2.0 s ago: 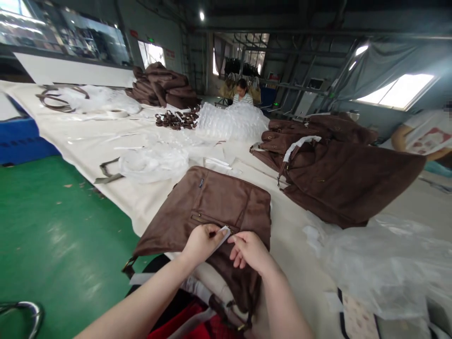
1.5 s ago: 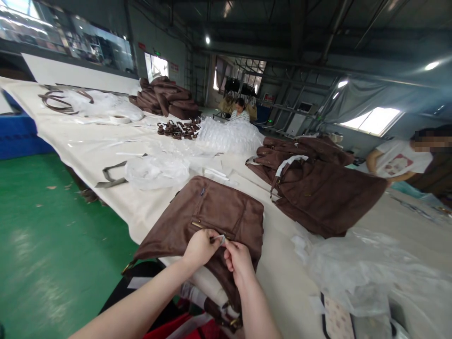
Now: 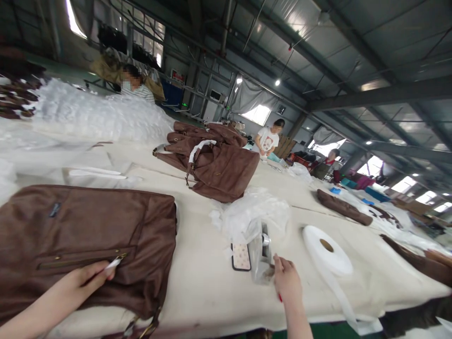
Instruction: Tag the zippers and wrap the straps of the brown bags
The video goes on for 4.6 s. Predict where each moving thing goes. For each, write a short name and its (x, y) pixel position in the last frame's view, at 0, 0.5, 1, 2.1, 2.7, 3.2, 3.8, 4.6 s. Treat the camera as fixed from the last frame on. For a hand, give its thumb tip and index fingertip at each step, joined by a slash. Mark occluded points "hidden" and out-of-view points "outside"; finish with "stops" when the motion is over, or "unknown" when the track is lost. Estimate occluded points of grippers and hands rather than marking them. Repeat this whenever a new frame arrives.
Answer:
brown bag with zipper pockets: (88, 245) (72, 250) (83, 258) (83, 260) (89, 259) (89, 260) (86, 264) (84, 265)
small white paper wrap: (113, 266) (112, 266) (109, 271) (112, 281) (114, 277) (114, 279) hidden hidden
long translucent white sleeve: hidden hidden hidden outside outside outside outside (112, 308)
left hand: (113, 269)/(114, 274) (113, 270)/(109, 281) (111, 274)/(106, 291) (112, 276)/(105, 300) (97, 299)/(108, 287) (99, 292)/(103, 295) (112, 293)/(118, 319) outside
right hand: (275, 256)/(272, 260) (276, 281)/(274, 289) (190, 265)/(189, 271) (108, 286)/(108, 296) (121, 266)/(113, 294) (107, 285)/(113, 297) (106, 283)/(103, 298) (161, 252)/(172, 245)

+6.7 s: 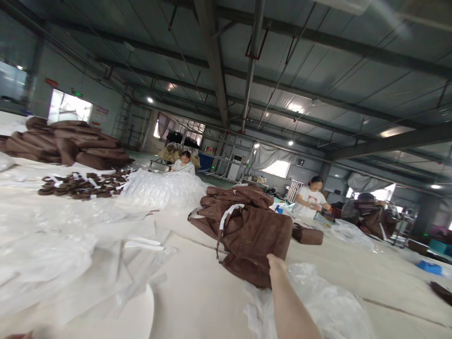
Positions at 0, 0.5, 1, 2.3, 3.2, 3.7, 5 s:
brown bag with wrapped handle: (256, 243) (222, 236) outside outside outside outside outside
right hand: (268, 240)/(271, 237) (255, 218)/(254, 207) (216, 291)/(215, 284) outside outside outside outside

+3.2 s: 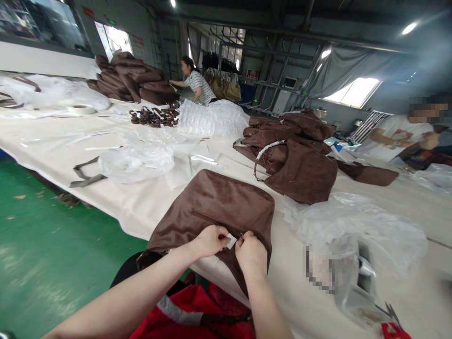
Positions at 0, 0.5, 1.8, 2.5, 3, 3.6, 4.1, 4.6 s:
left hand: (229, 242)/(227, 247) (226, 240)/(228, 245) (228, 236)/(234, 237) (226, 234)/(232, 239) (225, 246)/(233, 237) (231, 237)/(234, 242) (233, 238)/(229, 237) (232, 237)/(228, 236)
right hand: (243, 239)/(243, 242) (237, 239)/(235, 242) (235, 235)/(232, 238) (230, 233)/(228, 240) (231, 234)/(231, 243) (229, 232)/(225, 239) (391, 301)/(386, 298) (386, 319)/(379, 320)

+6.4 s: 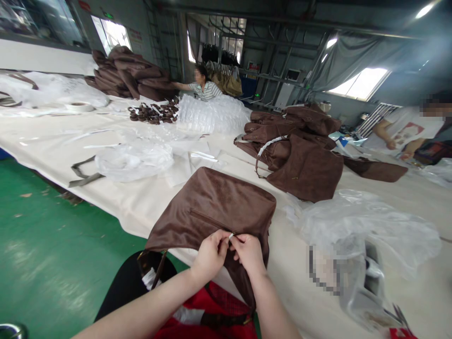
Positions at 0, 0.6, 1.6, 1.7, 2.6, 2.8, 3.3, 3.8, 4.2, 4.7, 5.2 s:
brown bag with wrapped handle: (218, 215) (220, 215) (221, 215) (222, 216) (223, 213) (223, 214) (220, 215) (222, 222) (222, 223) (229, 223) (229, 211)
small white paper wrap: (230, 236) (229, 239) (233, 237) (232, 241) (242, 235) (244, 234) hidden hidden hidden hidden (254, 225)
left hand: (227, 240)/(233, 242) (227, 242)/(226, 240) (227, 250)/(235, 245) (226, 248)/(233, 240) (240, 232)/(239, 231) (238, 232)/(237, 232) (241, 230)/(243, 227) (218, 219)/(221, 201) (219, 220)/(221, 202) (206, 227)/(211, 199) (218, 204)/(219, 184)
right hand: (230, 237)/(230, 246) (234, 239)/(233, 245) (236, 236)/(233, 244) (233, 236)/(233, 248) (246, 239)/(244, 243) (247, 235)/(247, 239) (244, 244)/(241, 247) (239, 235)/(235, 236) (240, 233)/(236, 236) (248, 248)/(245, 241) (253, 262)/(252, 237)

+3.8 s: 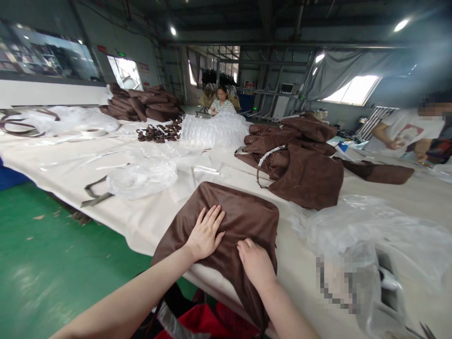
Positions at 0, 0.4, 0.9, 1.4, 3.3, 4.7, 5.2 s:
brown bag with wrapped handle: (226, 235) (225, 236) (233, 236) (232, 223) hidden (240, 236) (243, 236)
long translucent white sleeve: hidden hidden hidden hidden (168, 244) (161, 272) (140, 314)
left hand: (222, 232)/(224, 214) (223, 234)/(224, 215) (210, 241)/(214, 212) (221, 217)/(221, 196) (179, 248)/(176, 239) (166, 274)/(163, 282) (142, 314)/(138, 329)
right hand: (243, 248)/(239, 250) (244, 246)/(241, 249) (254, 262)/(250, 254) (259, 276)/(256, 250) unknown

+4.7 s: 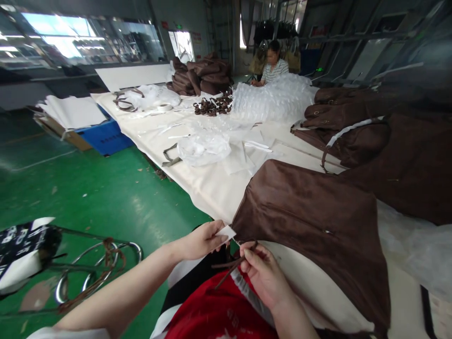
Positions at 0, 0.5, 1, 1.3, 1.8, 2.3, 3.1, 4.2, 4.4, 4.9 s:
brown bag with wrapped handle: (314, 226) (315, 226) (315, 226) (315, 226) (314, 226) (314, 225) (313, 222) (292, 213) (287, 209) (286, 192)
long translucent white sleeve: (225, 234) (211, 261) (210, 265) (210, 264) (210, 263) (209, 263) (185, 288) (201, 266) (203, 259) (199, 252)
left hand: (230, 237)/(226, 242) (214, 263)/(210, 271) (215, 267)/(212, 275) (213, 265)/(208, 274) (213, 266)/(209, 272) (212, 264)/(206, 270) (218, 262)/(206, 278) (216, 250)/(209, 262) (215, 244)/(209, 258) (214, 226)/(213, 237)
right hand: (246, 253)/(245, 250) (255, 240)/(253, 243) (250, 241)/(250, 247) (252, 241)/(251, 246) (250, 240)/(250, 245) (246, 242)/(244, 245) (222, 256)/(221, 263) (231, 240)/(237, 254) (230, 238)/(236, 251) (228, 213)/(228, 220)

